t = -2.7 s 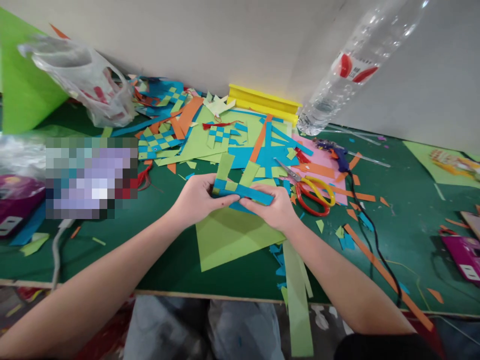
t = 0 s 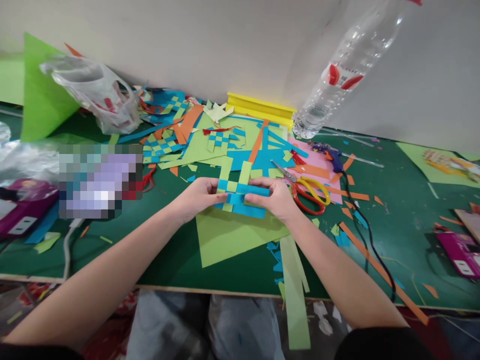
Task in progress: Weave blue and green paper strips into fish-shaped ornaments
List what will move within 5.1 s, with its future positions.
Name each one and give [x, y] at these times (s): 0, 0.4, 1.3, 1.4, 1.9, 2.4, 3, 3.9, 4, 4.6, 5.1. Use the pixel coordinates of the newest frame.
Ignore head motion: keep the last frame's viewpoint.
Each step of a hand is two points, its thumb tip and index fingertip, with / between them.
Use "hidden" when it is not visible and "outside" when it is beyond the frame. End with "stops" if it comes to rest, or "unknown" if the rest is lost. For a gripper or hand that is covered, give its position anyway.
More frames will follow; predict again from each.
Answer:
blue and green woven paper piece with long strips: [237, 193] [223, 176] [212, 169] [212, 169] [220, 173] [224, 180] [224, 174] [202, 169] [204, 168] [219, 180] [222, 182]
scissors with red and yellow handles: [300, 188] [298, 184] [310, 172] [294, 172] [262, 188] [262, 187] [281, 177] [325, 169] [312, 166] [259, 190] [257, 192]
left hand: [235, 200]/[236, 193] [223, 177]/[221, 175] [211, 168]/[209, 166] [211, 168]/[208, 167] [220, 173]/[217, 174] [229, 183]/[225, 187] [222, 175]/[219, 177] [210, 165]/[205, 163] [213, 166]/[208, 164] [226, 177]/[222, 173] [228, 180]/[223, 177]
right hand: [245, 198]/[244, 185] [303, 186]/[306, 185] [303, 183]/[310, 169] [289, 185]/[295, 170] [260, 199]/[270, 182] [262, 196]/[270, 183] [268, 185]/[276, 182] [318, 163]/[304, 170] [296, 171]/[297, 172] [253, 203]/[264, 185] [251, 204]/[264, 189]

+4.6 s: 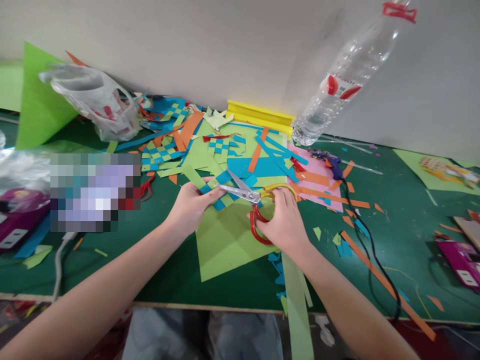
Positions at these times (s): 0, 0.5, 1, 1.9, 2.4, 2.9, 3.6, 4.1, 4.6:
blue and green woven paper piece with long strips: [219, 190] [222, 191] [223, 191] [223, 189] [222, 188] [221, 189] [225, 195] stops
scissors with red and yellow handles: [259, 199] [258, 201] [258, 201] [286, 186] [281, 188] [298, 179] [263, 202] stops
left hand: [227, 188]/[222, 183] [228, 191]/[224, 186] [230, 190]/[226, 183] [225, 187]/[214, 184] [224, 191]/[214, 186] [225, 188]/[213, 184] [228, 193]/[218, 187] [230, 195]/[219, 194] [231, 195]/[227, 191]
right hand: [254, 212]/[265, 195] [252, 214]/[264, 198] [256, 213]/[265, 201] [273, 199]/[287, 183] [277, 200]/[286, 182] [289, 189]/[301, 177] [255, 213]/[268, 192] [254, 214]/[268, 193] [255, 213]/[269, 197]

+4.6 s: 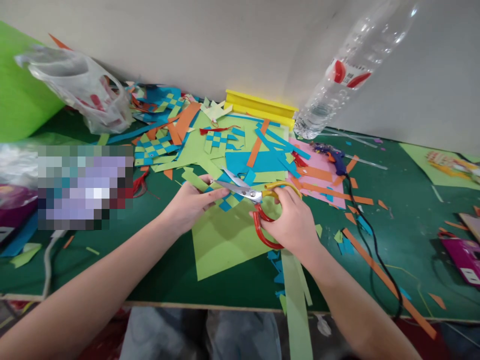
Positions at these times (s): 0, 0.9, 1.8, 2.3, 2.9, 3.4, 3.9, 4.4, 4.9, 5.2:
blue and green woven paper piece with long strips: [224, 192] [224, 192] [221, 185] [211, 176] [230, 204] [231, 214] [230, 212] [228, 209] stops
scissors with red and yellow handles: [262, 199] [261, 200] [295, 179] [306, 171] [297, 186] [283, 199] [284, 199] [279, 201] stops
left hand: [229, 191]/[224, 187] [228, 189]/[221, 185] [222, 183]/[215, 179] [220, 183]/[213, 178] [221, 207]/[225, 208] [225, 223]/[226, 218] [220, 218]/[226, 220] [218, 215]/[224, 214] [213, 214]/[218, 212] [214, 214]/[219, 215]
right hand: [254, 210]/[269, 193] [256, 210]/[268, 195] [276, 192]/[291, 179] [289, 181]/[313, 168] [294, 188]/[306, 173] [285, 196]/[288, 186] [285, 198]/[287, 183] [281, 200]/[284, 186] [285, 199]/[287, 188] [286, 200]/[287, 189]

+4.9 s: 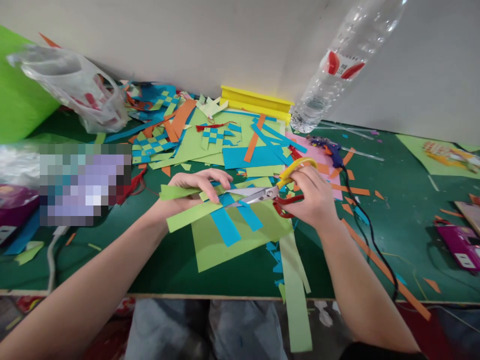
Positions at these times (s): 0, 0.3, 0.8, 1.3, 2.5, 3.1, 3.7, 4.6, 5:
blue and green woven paper piece with long strips: [223, 200] [223, 201] [222, 204] [222, 203] [221, 195] [211, 171] [239, 197] [233, 179] [229, 178]
scissors with red and yellow handles: [275, 192] [275, 193] [274, 196] [274, 197] [291, 180] [294, 167] stops
left hand: [210, 205]/[215, 203] [211, 205]/[216, 206] [208, 209]/[213, 209] [206, 208]/[212, 209] [210, 200]/[214, 198] [216, 174]/[212, 165] [233, 200]/[238, 185] [223, 179]/[221, 185] [215, 170]/[219, 177]
right hand: [281, 191]/[283, 179] [283, 191]/[283, 180] [283, 193]/[279, 185] [284, 191]/[281, 187] [287, 182]/[297, 175] [299, 173]/[310, 162] [253, 207]/[248, 208] [296, 176]/[303, 163] [296, 179]/[303, 174]

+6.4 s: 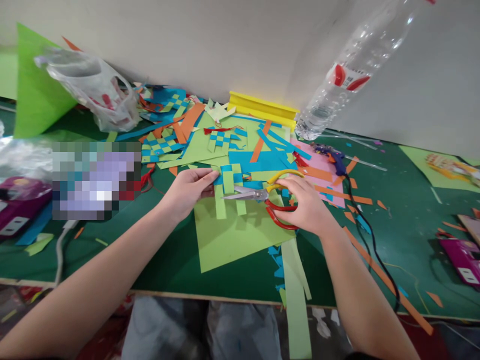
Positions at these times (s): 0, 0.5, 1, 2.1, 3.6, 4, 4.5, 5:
blue and green woven paper piece with long strips: [233, 180] [233, 183] [233, 183] [227, 157] [230, 171] [231, 172] [231, 168] [230, 167]
scissors with red and yellow handles: [267, 194] [269, 194] [268, 195] [290, 173] [268, 189] stops
left hand: [222, 172]/[223, 175] [225, 174]/[225, 178] [225, 174]/[226, 177] [208, 171]/[214, 164] [215, 166]/[216, 167] [218, 167]/[221, 172] [223, 176]/[217, 174] [222, 173]/[220, 170]
right hand: [274, 206]/[274, 185] [276, 204]/[275, 184] [277, 203]/[274, 184] [291, 188]/[297, 169] [274, 200]/[276, 179] [274, 199]/[275, 180] [276, 197]/[279, 178] [272, 198]/[276, 180]

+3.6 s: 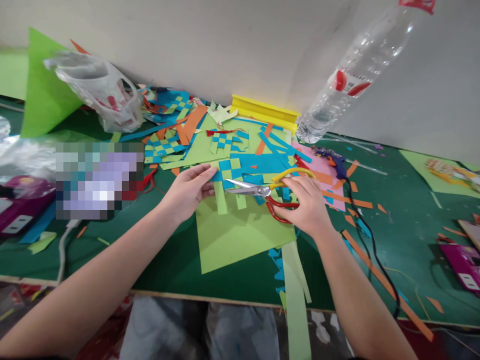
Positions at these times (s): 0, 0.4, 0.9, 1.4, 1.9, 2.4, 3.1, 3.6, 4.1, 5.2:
blue and green woven paper piece with long strips: [232, 173] [233, 174] [233, 170] [232, 169] [233, 171] [233, 173] [234, 176] [232, 175] [227, 162] [223, 160]
scissors with red and yellow handles: [269, 191] [269, 191] [270, 189] [267, 190] [269, 191] [270, 192] [271, 192] [280, 183] [288, 181] [280, 182]
left hand: [217, 167]/[219, 169] [221, 169]/[223, 174] [225, 178]/[219, 176] [224, 175]/[222, 172] [225, 177]/[218, 176] [226, 178]/[220, 178] [225, 178]/[220, 176] [224, 178]/[220, 176] [216, 169]/[213, 174] [214, 167]/[211, 167]
right hand: [275, 202]/[277, 182] [275, 202]/[276, 182] [277, 199]/[280, 181] [273, 201]/[277, 182] [275, 201]/[277, 184] [279, 199]/[279, 184] [281, 198]/[278, 185] [287, 193]/[289, 176] [282, 196]/[296, 175] [282, 195]/[290, 177]

